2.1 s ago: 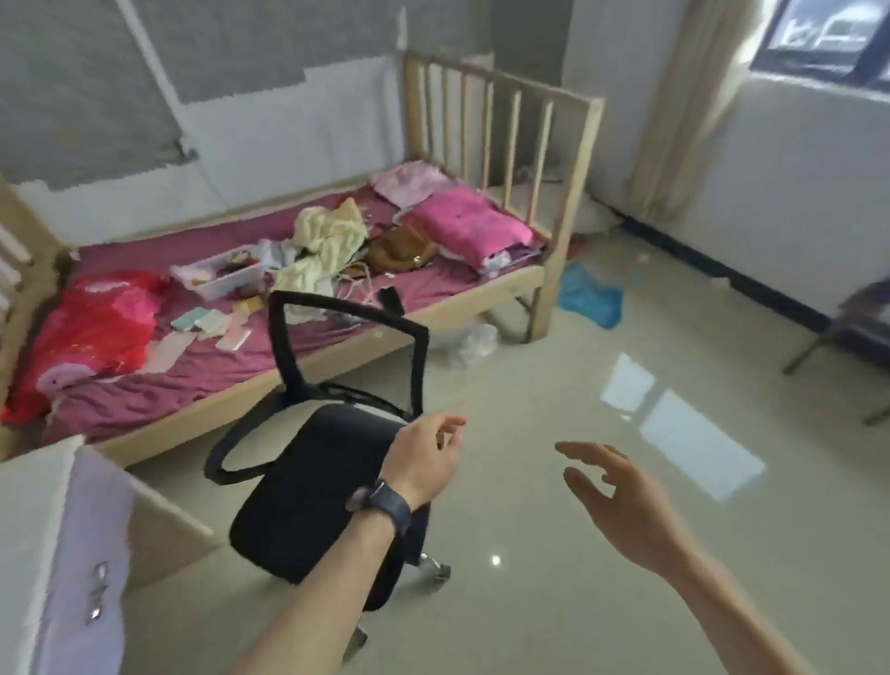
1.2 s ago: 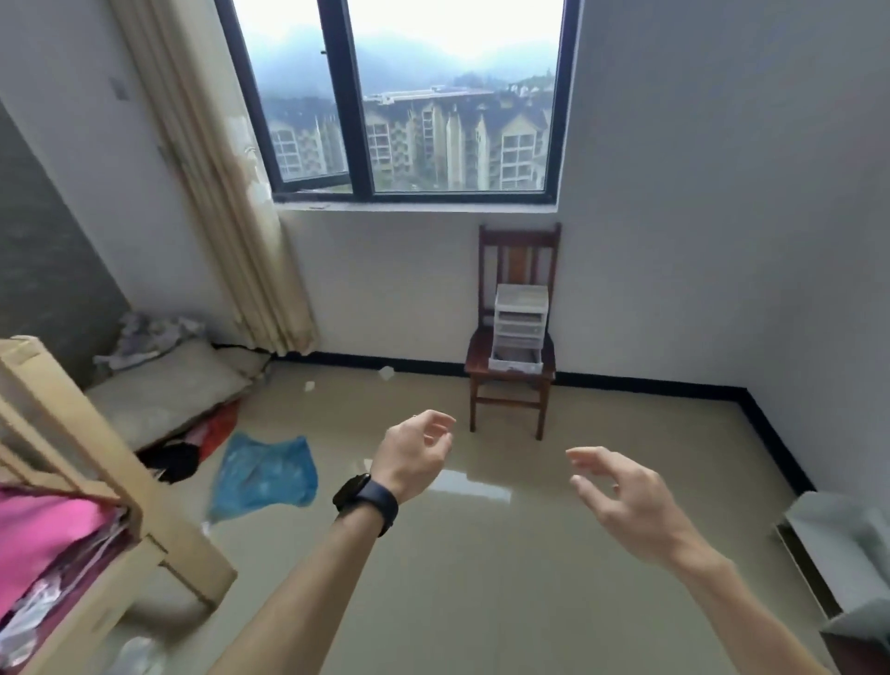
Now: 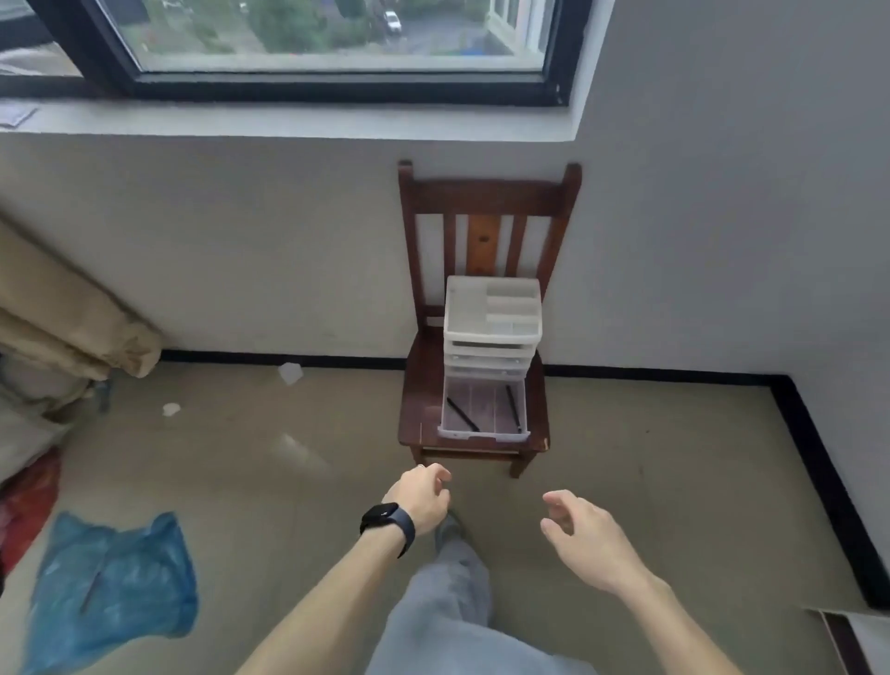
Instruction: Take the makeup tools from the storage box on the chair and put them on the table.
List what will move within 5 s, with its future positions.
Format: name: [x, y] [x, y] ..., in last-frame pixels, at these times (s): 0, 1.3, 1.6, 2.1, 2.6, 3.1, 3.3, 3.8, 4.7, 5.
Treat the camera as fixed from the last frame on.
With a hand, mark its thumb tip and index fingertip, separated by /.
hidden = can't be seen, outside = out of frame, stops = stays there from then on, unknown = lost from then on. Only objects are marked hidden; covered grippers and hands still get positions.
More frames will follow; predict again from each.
black makeup pencil: [463, 415] [468, 396] [473, 368] [438, 363] [441, 373] [448, 337] stops
black makeup pencil: [513, 408] [498, 399] [498, 393] [539, 395] [532, 413] [526, 406] [526, 406] [526, 406] hidden hidden
clear plastic drawer: [484, 409] [484, 409] [484, 409] [484, 409] [484, 409] [484, 409] [484, 409] [484, 416] [498, 405] [498, 389]
left hand: [444, 490]/[450, 480] [458, 424]/[463, 419] [468, 394]/[470, 390] [431, 396]/[426, 392] [430, 416]/[423, 405] [417, 378]/[409, 361] [452, 345]/[447, 311] [446, 354]/[466, 324] stops
right hand: [546, 523]/[542, 501] [504, 410]/[506, 402] [501, 403]/[502, 402] [537, 405]/[539, 404] [527, 425]/[535, 422] [511, 432]/[516, 443] [491, 422]/[493, 439] [492, 433]/[495, 433] [517, 407]/[525, 407] [504, 389]/[520, 392]

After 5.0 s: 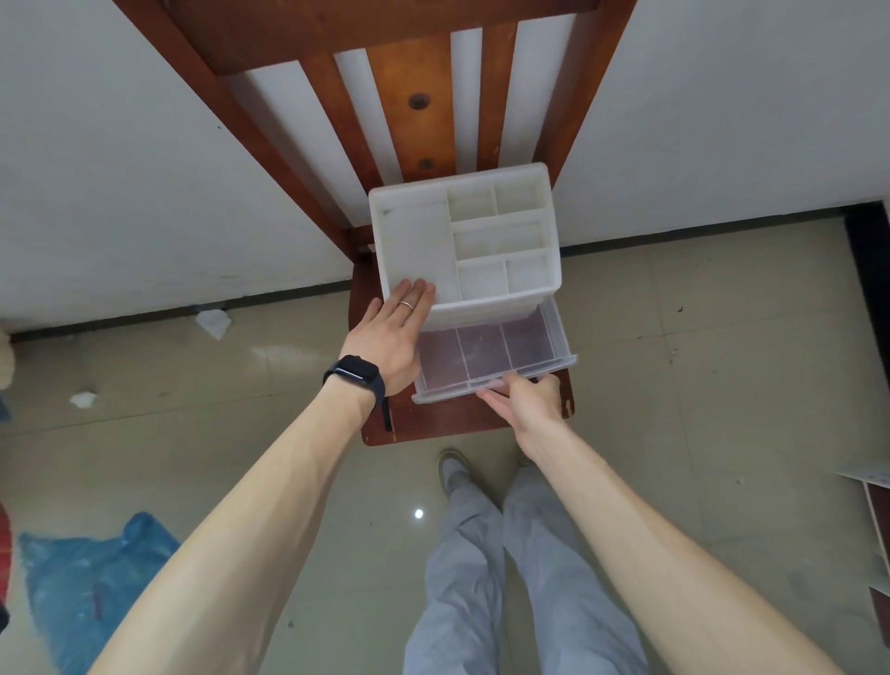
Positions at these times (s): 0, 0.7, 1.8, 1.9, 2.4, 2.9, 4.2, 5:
black makeup pencil: [387, 413] [387, 413] [393, 398] [393, 400] [276, 508] hidden hidden hidden
black makeup pencil: hidden hidden [532, 385] [530, 401] [707, 314] hidden hidden hidden
clear plastic drawer: [492, 351] [481, 318] [475, 323] [475, 323] [475, 323] [475, 323] hidden hidden
left hand: [405, 337]/[426, 279] [403, 348]/[427, 283] [395, 406]/[387, 406] [397, 407]/[390, 406] [326, 243]/[320, 228] unknown
right hand: [505, 379]/[530, 367] [484, 329]/[482, 306] [534, 398]/[539, 391] [531, 409]/[535, 402] [681, 321]/[682, 305] unknown

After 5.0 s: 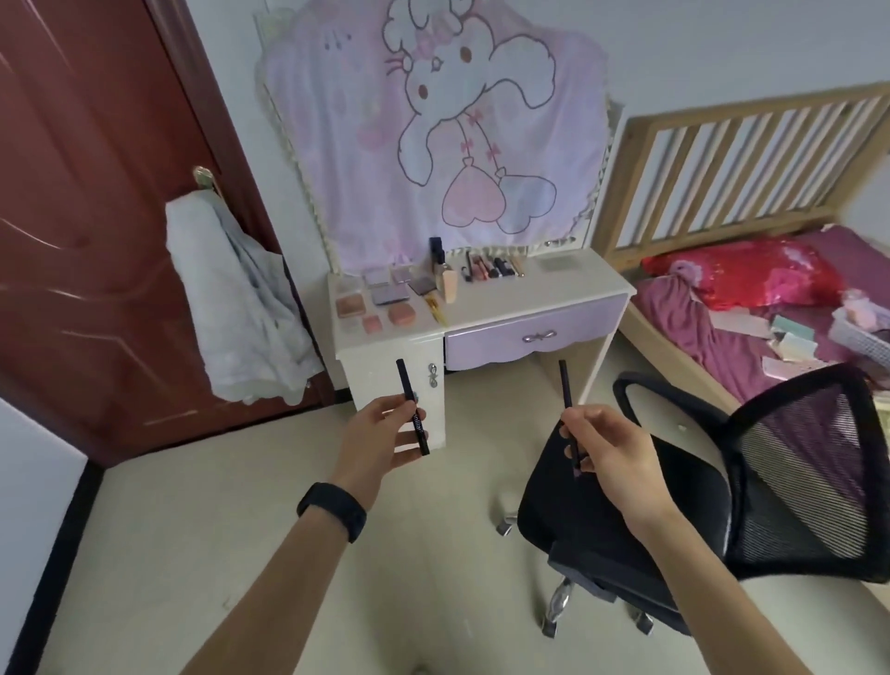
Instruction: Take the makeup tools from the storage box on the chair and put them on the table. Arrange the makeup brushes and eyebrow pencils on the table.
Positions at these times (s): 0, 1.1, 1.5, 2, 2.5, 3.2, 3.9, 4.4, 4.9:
black makeup pencil: [413, 406] [478, 271] [485, 258] [518, 266] stops
black makeup pencil: [570, 415] [521, 274] [524, 256] [541, 259] [528, 265] stops
left hand: [413, 404]/[417, 401] [479, 263]/[480, 264] [486, 249]/[483, 249] [522, 254]/[516, 255] [514, 265]/[510, 258] [510, 273]/[505, 261] [502, 278]/[495, 261] [557, 277]/[552, 262] [562, 279]/[553, 267]
right hand: [566, 414]/[561, 427] [522, 272]/[518, 272] [522, 256]/[522, 253] [539, 258]/[540, 259] [528, 269]/[529, 267] [521, 277]/[520, 269] [533, 275]/[526, 269] [586, 275]/[583, 266] [578, 272]/[575, 262]

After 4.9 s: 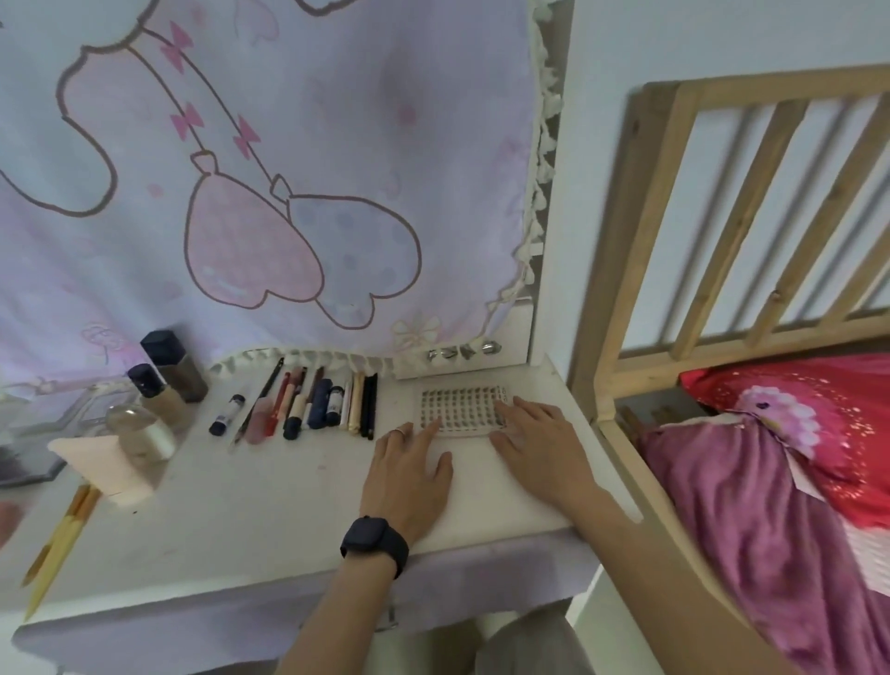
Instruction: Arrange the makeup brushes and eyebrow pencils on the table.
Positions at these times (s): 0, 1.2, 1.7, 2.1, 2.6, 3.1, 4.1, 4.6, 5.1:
clear false eyelash case: [463, 409] [429, 439] [446, 431] [448, 431] [438, 417] [464, 435] [502, 432] [498, 428] [491, 429]
left hand: [444, 452]/[432, 414] [402, 394]/[396, 373] [466, 437]/[431, 364] [468, 436]/[426, 354] [443, 432]/[407, 366] [440, 450]/[411, 393] [468, 459]/[447, 436] [460, 454]/[445, 430] [308, 481]/[301, 445]
right hand: [495, 431]/[499, 399] [450, 444]/[435, 429] [467, 436]/[439, 425] [466, 440]/[447, 419] [460, 427]/[437, 403] [516, 367]/[511, 376] [540, 453]/[553, 419] [540, 449]/[552, 415] [432, 489]/[429, 460]

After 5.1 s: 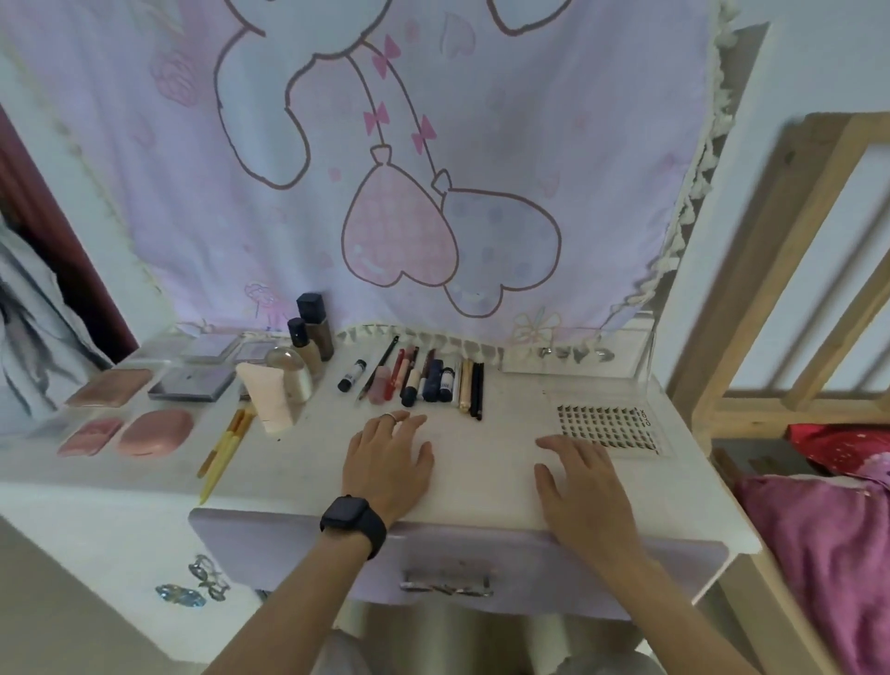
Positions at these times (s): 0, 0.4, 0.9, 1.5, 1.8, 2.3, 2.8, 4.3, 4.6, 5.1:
black makeup pencil: [481, 391] [481, 391] [493, 399] [473, 442] [477, 439] [491, 443] [550, 412] [532, 430] [535, 417] [543, 411]
black pencil cap: hidden hidden hidden hidden hidden hidden [441, 429] [516, 440] [531, 422] [537, 423]
left hand: [424, 440]/[418, 408] [397, 442]/[385, 409] [396, 446]/[383, 414] [455, 446]/[458, 412] [455, 444]/[449, 438] [455, 443]/[450, 440] [436, 432]/[438, 421] [534, 450]/[530, 414] [547, 441]/[543, 422] [546, 434]/[542, 416]
right hand: [539, 471]/[538, 443] [467, 411]/[485, 413] [512, 416]/[520, 435] [508, 449]/[502, 452] [503, 424]/[499, 460] [524, 418]/[541, 462] [586, 411]/[577, 452] [575, 467]/[591, 440] [602, 451]/[663, 409] [605, 446]/[664, 411]

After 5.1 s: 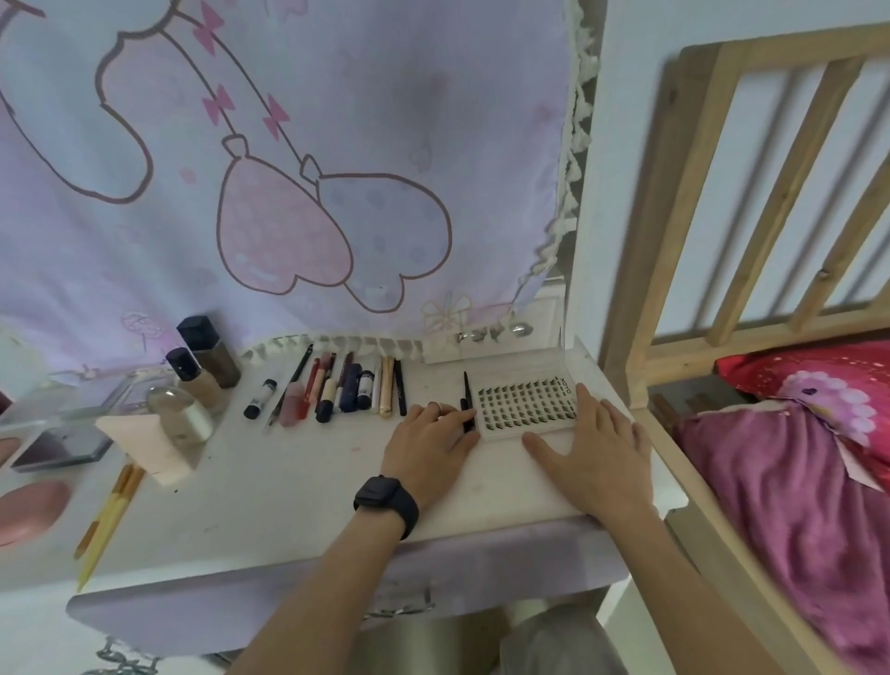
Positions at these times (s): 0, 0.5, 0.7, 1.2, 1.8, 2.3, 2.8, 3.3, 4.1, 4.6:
black makeup pencil: [400, 387] [400, 387] [400, 387] [400, 387] [399, 388] [335, 440] [338, 452] [298, 433] [316, 431] [421, 432]
black pencil cap: hidden hidden hidden hidden hidden hidden hidden [384, 434] [385, 433] [444, 429]
left hand: [472, 426]/[469, 406] [472, 428]/[468, 403] [446, 439]/[450, 411] [400, 408]/[384, 399] [394, 397]/[381, 410] [276, 442]/[281, 445] [283, 461]/[295, 448] [238, 449]/[262, 458] [304, 454]/[298, 451] [415, 444]/[413, 436]
right hand: [531, 428]/[586, 379] [533, 424]/[585, 378] [547, 437]/[580, 390] [460, 480]/[459, 456] [464, 482]/[461, 457] [423, 472]/[424, 438] [369, 438]/[358, 446] [401, 424]/[389, 432] [386, 447]/[396, 452] [446, 443]/[440, 427]

